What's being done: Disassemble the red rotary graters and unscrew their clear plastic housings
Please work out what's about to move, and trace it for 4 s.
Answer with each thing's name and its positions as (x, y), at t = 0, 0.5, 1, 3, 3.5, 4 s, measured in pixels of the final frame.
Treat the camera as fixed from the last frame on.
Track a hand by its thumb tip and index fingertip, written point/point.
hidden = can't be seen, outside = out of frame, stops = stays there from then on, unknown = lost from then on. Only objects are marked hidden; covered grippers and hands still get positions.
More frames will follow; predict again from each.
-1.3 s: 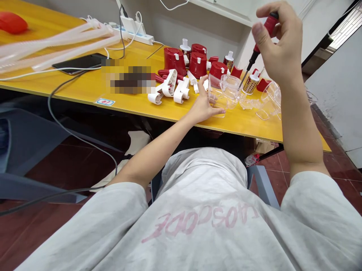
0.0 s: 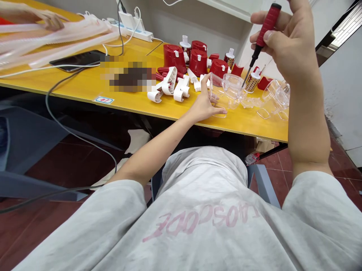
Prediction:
red and black screwdriver: (259, 48) (289, 44) (257, 101) hidden (283, 67) (281, 99)
clear plastic grater housing: (227, 91) (228, 95) (228, 95) (237, 99) stops
left hand: (230, 114)/(218, 79) (237, 95)/(247, 71) (237, 93)/(241, 75) (242, 98)/(258, 85) (243, 99)/(257, 87) (251, 100)/(261, 84)
right hand: (262, 46)/outside (306, 31)/outside (247, 89)/(249, 77) unknown

